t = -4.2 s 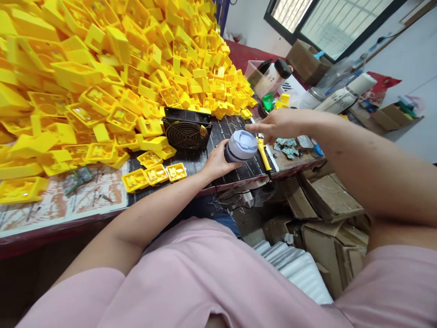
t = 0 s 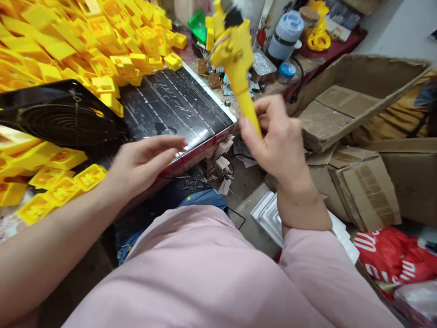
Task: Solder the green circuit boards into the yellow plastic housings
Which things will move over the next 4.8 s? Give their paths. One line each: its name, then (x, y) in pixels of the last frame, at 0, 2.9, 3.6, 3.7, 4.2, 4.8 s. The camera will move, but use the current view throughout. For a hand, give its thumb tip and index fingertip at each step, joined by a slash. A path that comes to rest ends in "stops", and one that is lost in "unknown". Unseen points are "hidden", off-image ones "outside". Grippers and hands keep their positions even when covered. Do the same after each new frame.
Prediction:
yellow soldering gun: (236, 59) (92, 160) outside outside outside outside
left hand: (172, 149)/(180, 143) (70, 221)/(68, 199) outside outside outside (7, 235)/(33, 228)
right hand: (235, 116)/(239, 112) (123, 183)/(114, 183) (76, 211)/outside (66, 216)/outside (46, 236)/(22, 230) (58, 139)/(76, 142)

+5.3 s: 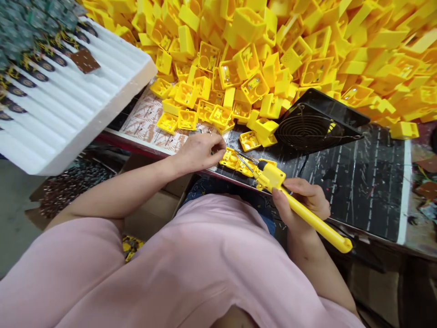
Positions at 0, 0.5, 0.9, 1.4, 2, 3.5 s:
yellow soldering gun: (274, 179) (265, 179) (259, 177) (288, 174) (282, 172) (258, 187)
left hand: (220, 150)/(221, 151) (220, 151)/(219, 152) (220, 152)/(220, 153) (219, 151)/(220, 154) (221, 143)/(221, 143) (219, 157)/(216, 159)
right hand: (270, 189)/(282, 188) (262, 188)/(271, 189) (255, 185)/(268, 190) (279, 181)/(289, 182) (279, 182)/(295, 168) (255, 198)/(265, 203)

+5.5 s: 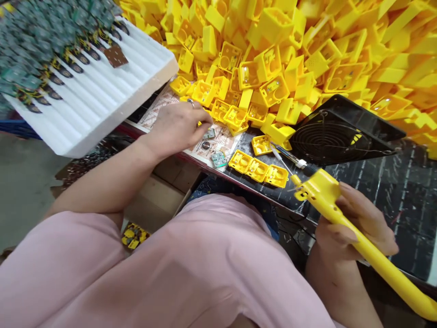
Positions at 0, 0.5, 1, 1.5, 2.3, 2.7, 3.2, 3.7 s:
yellow soldering gun: (322, 193) (306, 178) (297, 161) (328, 193) (314, 201) (292, 204) (293, 204) (300, 202)
small green and brown circuit board: (210, 134) (217, 110) hidden hidden hidden hidden hidden hidden
left hand: (211, 128)/(210, 127) (215, 106)/(211, 107) (223, 158)/(233, 148) (239, 158)/(241, 161) (241, 161)/(235, 166) (244, 162)/(233, 164) (243, 161)/(237, 161) (242, 160)/(236, 161)
right hand: (335, 225)/(344, 188) (279, 187)/(274, 184) (256, 178)/(267, 166) (305, 224)/(334, 185) (308, 208)/(338, 198) (288, 211)/(303, 219) (292, 215)/(302, 222) (296, 211)/(311, 216)

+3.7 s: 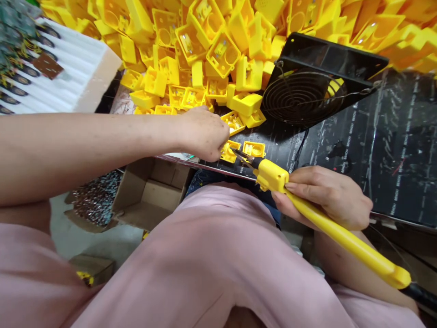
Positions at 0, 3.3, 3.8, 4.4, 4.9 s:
yellow soldering gun: (273, 178) (300, 165) (312, 159) (273, 169) (263, 166)
left hand: (215, 145)/(210, 148) (226, 162)/(227, 145) (214, 148)/(213, 153) (216, 143)/(212, 147) (216, 143)/(213, 147)
right hand: (272, 188)/(284, 191) (293, 180)/(325, 161) (332, 180)/(338, 145) (271, 181)/(282, 176) (260, 178)/(275, 182)

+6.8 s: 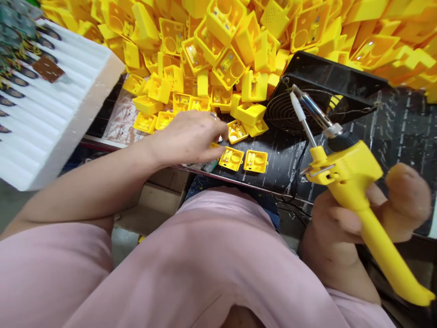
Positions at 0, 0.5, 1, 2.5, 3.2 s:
yellow soldering gun: hidden (298, 156) (285, 156) (247, 143) (226, 138)
yellow plastic housing: (216, 148) (177, 166) (124, 191) (146, 187) (146, 187)
yellow plastic housing: (231, 159) (232, 159) (145, 184) (147, 217) (147, 217)
yellow plastic housing: (256, 161) (256, 161) (256, 164) (222, 155) (202, 154)
yellow plastic housing: (165, 120) (165, 120) (165, 120) (181, 138) (186, 141)
green circuit board with wires: hidden (213, 165) (102, 190) hidden hidden
left hand: (218, 145)/(218, 142) (219, 172)/(228, 145) (179, 175)/(185, 146) (187, 151)/(186, 134) (187, 147)/(194, 129)

